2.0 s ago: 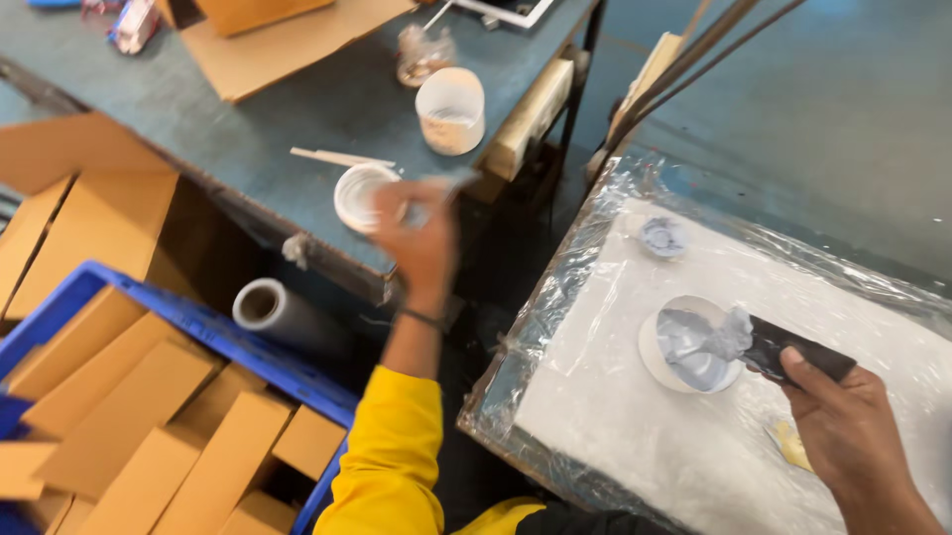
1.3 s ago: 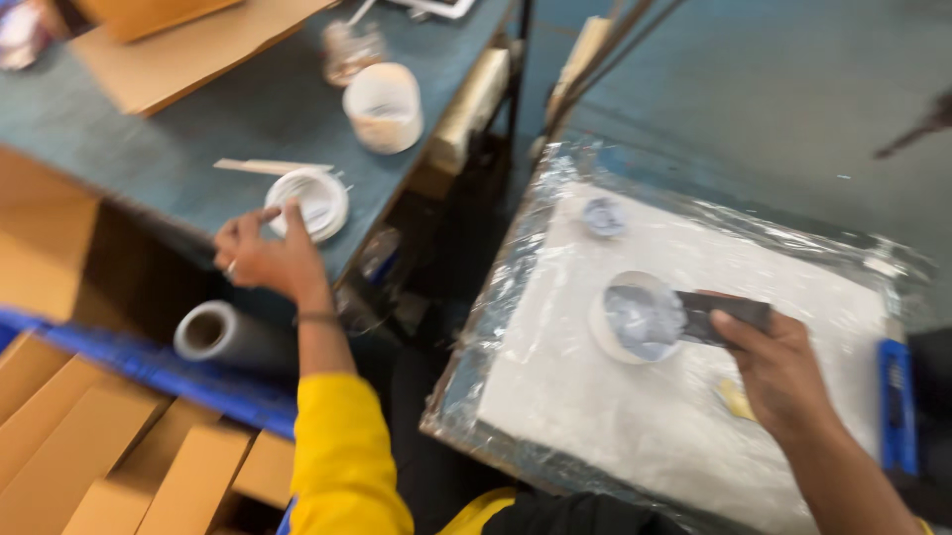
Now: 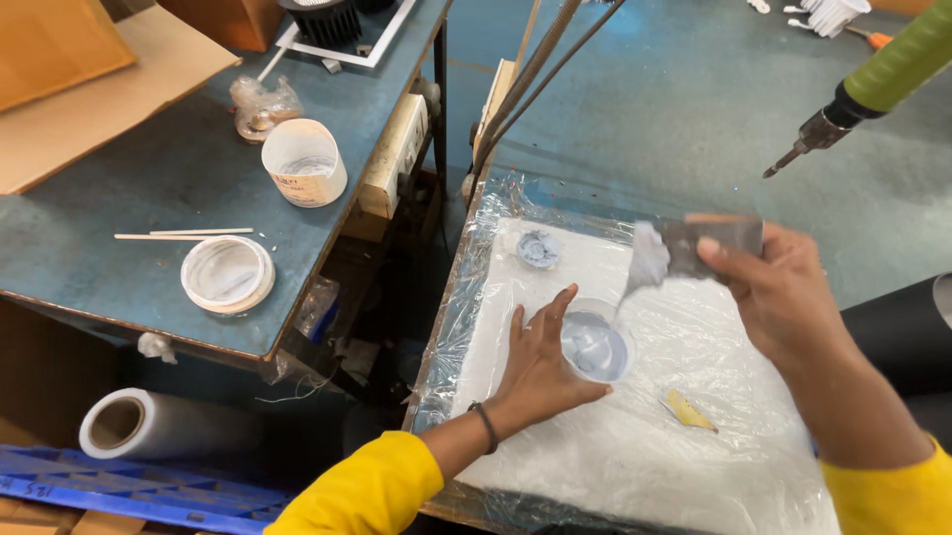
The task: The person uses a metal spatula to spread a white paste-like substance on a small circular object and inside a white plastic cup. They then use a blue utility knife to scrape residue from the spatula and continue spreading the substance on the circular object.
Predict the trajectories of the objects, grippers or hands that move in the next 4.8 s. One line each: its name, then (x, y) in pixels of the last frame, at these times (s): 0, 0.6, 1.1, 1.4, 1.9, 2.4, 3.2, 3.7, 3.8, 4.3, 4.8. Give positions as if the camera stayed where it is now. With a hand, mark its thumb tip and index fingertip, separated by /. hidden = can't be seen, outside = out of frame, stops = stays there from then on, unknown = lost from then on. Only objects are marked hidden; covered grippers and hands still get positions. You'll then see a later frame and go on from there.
dark flat metal spatula: (696, 248) (583, 225) (575, 239) (566, 246) (566, 248) (586, 235) (565, 243) (545, 243) stops
white plastic cup of grey paste: (591, 343) (595, 390) stops
left hand: (608, 396)/(568, 285) (501, 306)/(472, 246) (518, 286)/(510, 225) (518, 282)/(509, 221) (519, 280)/(510, 221) (521, 282)/(512, 222) (521, 283)/(514, 222) (511, 278)/(502, 219) (510, 277)/(502, 221) (527, 289)/(512, 222) (536, 293)/(517, 222)
right hand: (704, 248)/(691, 225) (584, 230)/(593, 223) (582, 247)/(583, 238) (583, 258)/(570, 242) (580, 256)/(571, 244) (584, 244)/(586, 226) (578, 259)/(568, 235) (571, 269)/(546, 249) (568, 271)/(544, 250) (584, 271)/(555, 253) (584, 266)/(556, 254)

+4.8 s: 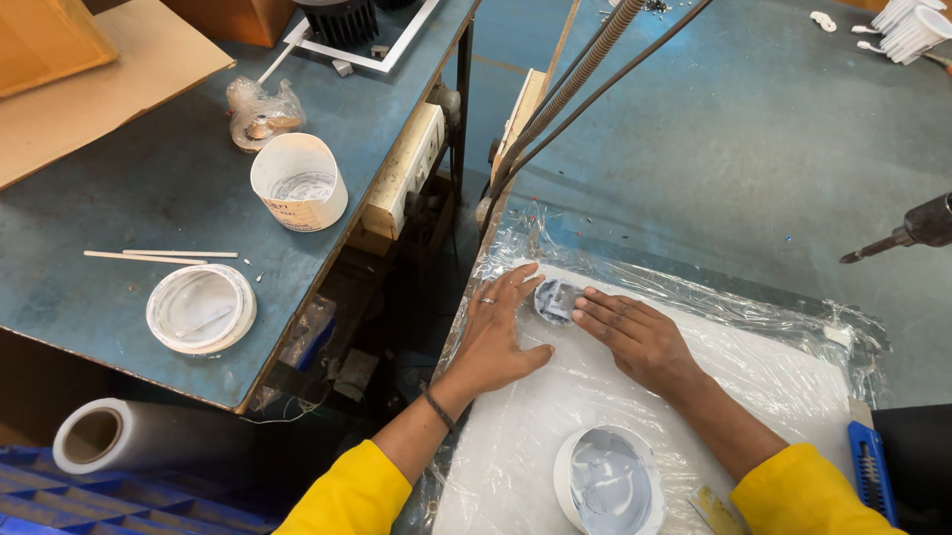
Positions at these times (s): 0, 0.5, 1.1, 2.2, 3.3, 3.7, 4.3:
dark flat metal spatula: (568, 300) (567, 300) (572, 305) (576, 307) (587, 307) (591, 304) (605, 301)
left hand: (548, 353)/(531, 269) (549, 353)/(532, 270) (549, 356)/(536, 278) (563, 342)/(543, 260) (562, 339)/(542, 262) (564, 336)/(541, 258) (568, 332)/(543, 254)
right hand: (607, 325)/(575, 312) (603, 328)/(572, 314) (609, 335)/(578, 316) (611, 343)/(579, 318) (627, 334)/(590, 315) (634, 333)/(598, 311) (639, 332)/(607, 310)

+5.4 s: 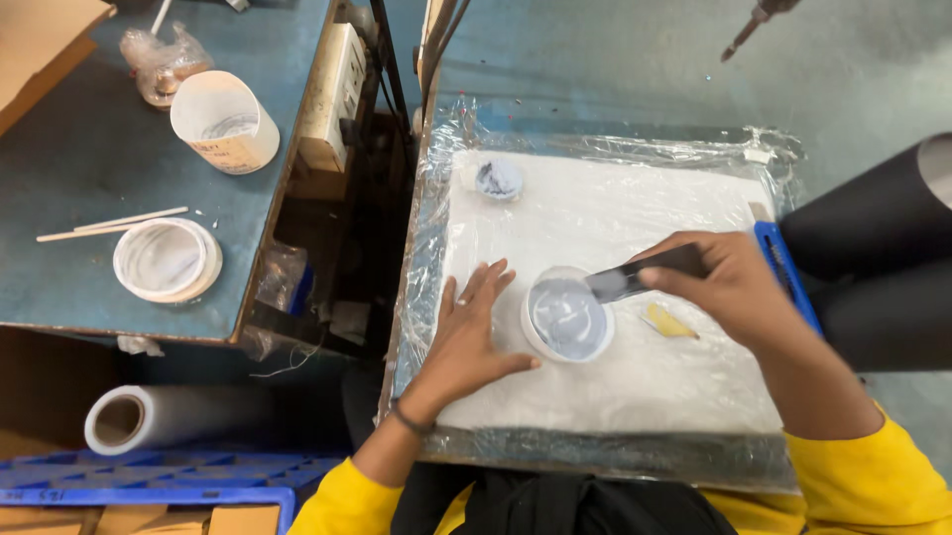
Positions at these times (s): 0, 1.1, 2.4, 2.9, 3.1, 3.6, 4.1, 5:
dark flat metal spatula: (643, 273) (603, 272) (587, 316) (602, 334) (604, 337) (624, 344) (648, 287) (624, 287)
white plastic cup of grey paste: (567, 315) (605, 311) (604, 312) (602, 314) (602, 314) (609, 312) (594, 290) (616, 323)
left hand: (539, 368)/(505, 267) (602, 370)/(588, 242) (598, 365)/(584, 237) (599, 372)/(589, 245) (600, 371)/(588, 246) (602, 372)/(594, 250) (592, 335)/(585, 248) (616, 380)/(613, 264)
right hand: (646, 279)/(638, 267) (619, 284)/(608, 272) (599, 318)/(578, 326) (611, 333)/(590, 343) (614, 337)/(593, 344) (629, 347)/(607, 348) (646, 296)/(621, 285) (642, 302)/(634, 289)

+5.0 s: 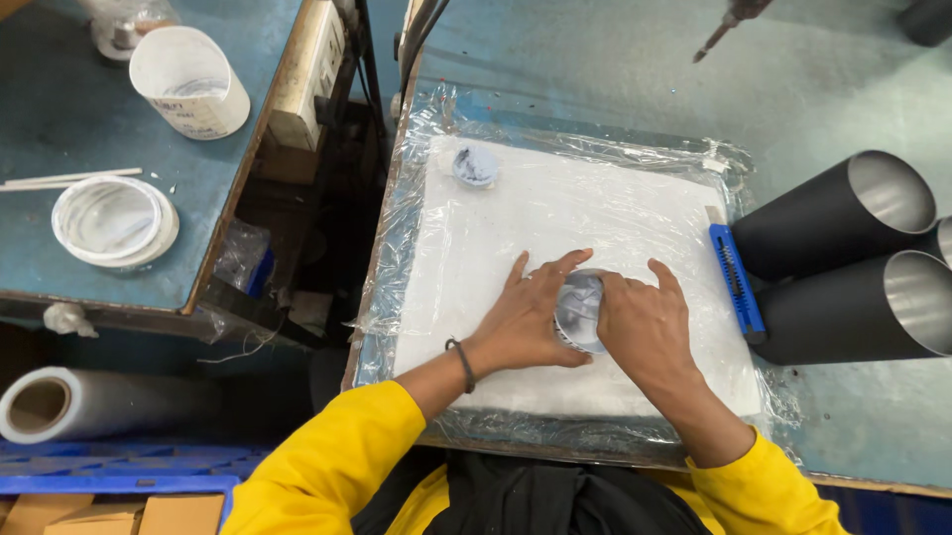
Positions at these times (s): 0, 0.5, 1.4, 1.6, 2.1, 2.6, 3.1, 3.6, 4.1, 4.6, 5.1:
dark flat metal spatula: (595, 278) (593, 282) (571, 295) (566, 296) (581, 318) (597, 341) (586, 308) (603, 309) (618, 310) (618, 319) (627, 294)
white plastic cup of grey paste: (586, 311) (589, 309) (586, 317) (585, 319) (583, 321) (589, 323) (596, 322) (602, 324) (605, 326) (609, 327) (604, 319)
left hand: (584, 366)/(586, 254) (590, 365)/(588, 245) (584, 363)/(579, 237) (579, 364)/(581, 239) (577, 371)/(577, 245) (579, 376)/(584, 252) (583, 376)/(588, 253) (591, 373)/(591, 265) (597, 372)/(594, 271) (602, 371)/(597, 277) (594, 360)/(601, 280)
right hand: (611, 292)/(604, 280) (609, 293)/(592, 278) (576, 302)/(567, 296) (575, 305)/(569, 303) (582, 333)/(570, 333) (609, 331)/(593, 341) (619, 305)/(592, 304) (627, 313)/(606, 305) (631, 327)/(607, 307) (626, 337)/(607, 315) (638, 305)/(623, 285)

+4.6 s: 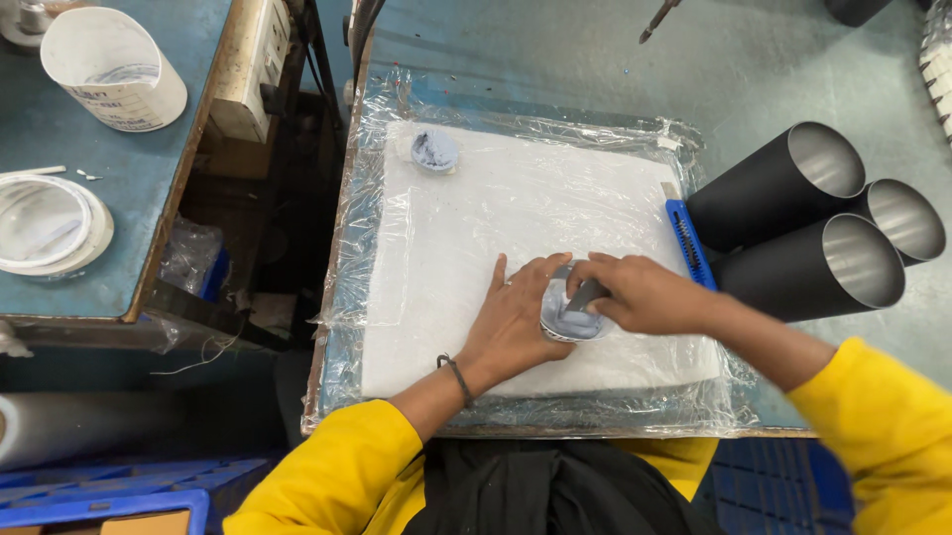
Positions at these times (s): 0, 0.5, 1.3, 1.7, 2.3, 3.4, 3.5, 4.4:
dark flat metal spatula: (586, 294) (593, 269) (513, 146) (470, 135) (443, 144) hidden hidden (454, 124)
white plastic cup of grey paste: (577, 303) (572, 295) (439, 143) (357, 159) (430, 293) (440, 295) (440, 294) (446, 289)
left hand: (573, 346)/(564, 254) (564, 336)/(567, 255) (464, 198)/(464, 95) (375, 193)/(312, 87) (461, 336)/(382, 254) (463, 339)/(405, 262) (463, 335)/(406, 258) (464, 329)/(417, 255)
right hand: (595, 312)/(575, 291) (604, 278)/(588, 260) (501, 146)/(522, 141) (470, 138)/(469, 119) (474, 172)/(443, 151) (479, 198)/(448, 176) (481, 188)/(447, 169) (477, 127)/(461, 113)

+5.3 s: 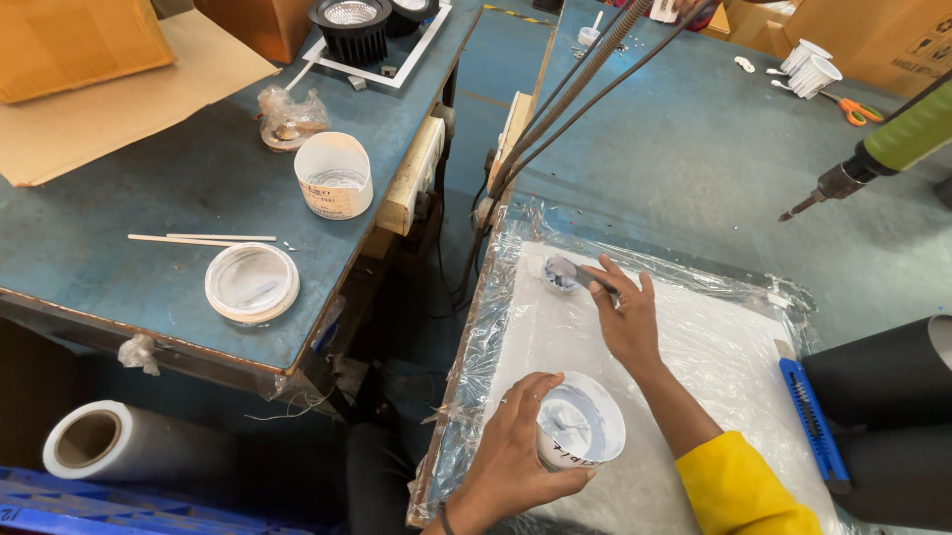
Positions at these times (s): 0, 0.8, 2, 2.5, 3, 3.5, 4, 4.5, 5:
dark flat metal spatula: (583, 275) (591, 275) (568, 278) (561, 279) (551, 282) (543, 286) (537, 284) (534, 286) (603, 258)
left hand: (584, 477)/(555, 377) (583, 478)/(554, 378) (584, 477)/(560, 378) (585, 478)/(562, 381) (584, 478)/(564, 380) (585, 477)/(564, 381) (586, 477)/(565, 381) (581, 478)/(567, 389) (576, 489)/(567, 397)
right hand: (590, 284)/(583, 269) (604, 284)/(600, 268) (587, 308)/(566, 284) (584, 302)/(559, 285) (578, 301)/(549, 289) (572, 307)/(539, 295) (565, 308)/(533, 296) (552, 310)/(526, 298) (613, 266)/(606, 246)

